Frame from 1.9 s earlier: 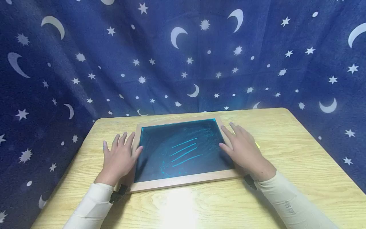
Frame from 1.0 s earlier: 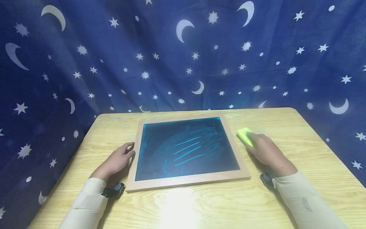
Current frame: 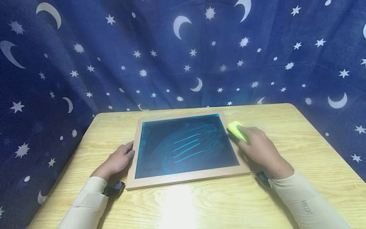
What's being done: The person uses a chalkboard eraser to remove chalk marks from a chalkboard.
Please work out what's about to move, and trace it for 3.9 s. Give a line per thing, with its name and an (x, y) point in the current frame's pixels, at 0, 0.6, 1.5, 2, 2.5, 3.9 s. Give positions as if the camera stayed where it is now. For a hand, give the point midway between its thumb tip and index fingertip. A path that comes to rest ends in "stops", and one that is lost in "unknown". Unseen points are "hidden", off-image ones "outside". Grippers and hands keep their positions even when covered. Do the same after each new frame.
yellow chalkboard eraser: (237, 132) (219, 144) (213, 147) (204, 154) (197, 162) (207, 151)
right hand: (241, 133) (222, 148) (215, 152) (208, 158) (199, 166) (211, 156)

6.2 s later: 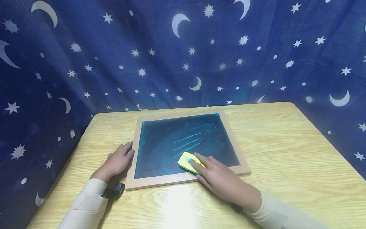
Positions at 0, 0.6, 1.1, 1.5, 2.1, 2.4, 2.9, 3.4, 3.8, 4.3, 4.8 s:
yellow chalkboard eraser: (192, 163) (187, 166) (193, 158) (203, 149) (209, 146) (206, 147) (195, 153) (183, 160) (179, 163) (181, 162) (191, 154)
right hand: (194, 170) (190, 173) (196, 164) (206, 155) (211, 153) (208, 155) (198, 161) (185, 168) (182, 171) (184, 169) (194, 160)

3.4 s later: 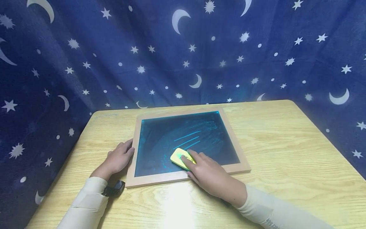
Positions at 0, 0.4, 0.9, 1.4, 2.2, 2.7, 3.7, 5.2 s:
yellow chalkboard eraser: (183, 158) (180, 161) (181, 160) (191, 153) (209, 140) (210, 139) (193, 148) (182, 157)
right hand: (186, 166) (182, 169) (184, 167) (194, 159) (212, 145) (213, 145) (195, 155) (186, 163)

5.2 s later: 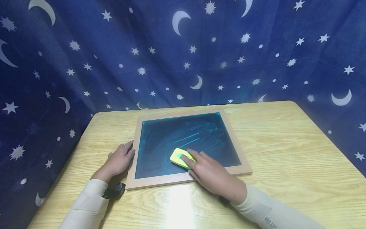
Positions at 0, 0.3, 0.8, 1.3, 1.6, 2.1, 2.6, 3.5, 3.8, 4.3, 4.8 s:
yellow chalkboard eraser: (182, 158) (189, 151) (201, 143) (207, 139) (207, 139) (205, 140) (198, 143) (181, 158) (177, 162) (179, 159) (193, 146)
right hand: (186, 164) (192, 158) (203, 149) (210, 145) (210, 144) (208, 145) (201, 150) (184, 166) (180, 169) (182, 166) (196, 152)

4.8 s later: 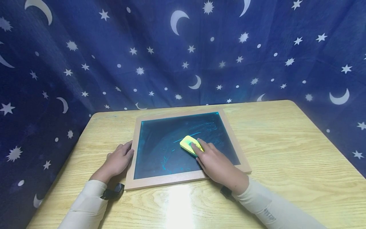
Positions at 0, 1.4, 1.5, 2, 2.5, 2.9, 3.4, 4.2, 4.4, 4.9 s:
yellow chalkboard eraser: (192, 146) (187, 147) (184, 148) (173, 156) (172, 156) (178, 153) (191, 144) (203, 135) (207, 133) (210, 131)
right hand: (195, 152) (190, 153) (188, 154) (177, 162) (175, 164) (181, 160) (194, 150) (207, 142) (211, 139) (214, 136)

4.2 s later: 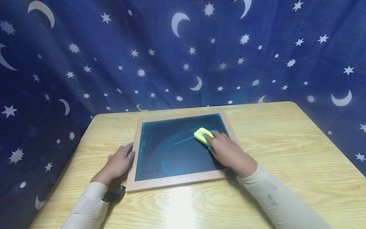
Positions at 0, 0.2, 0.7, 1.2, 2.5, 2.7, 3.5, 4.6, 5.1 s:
yellow chalkboard eraser: (204, 136) (208, 134) (211, 132) (205, 133) (188, 150) (188, 150) (197, 138) (208, 132) (196, 135)
right hand: (208, 143) (212, 140) (215, 138) (209, 140) (193, 156) (193, 156) (202, 143) (214, 138) (202, 140)

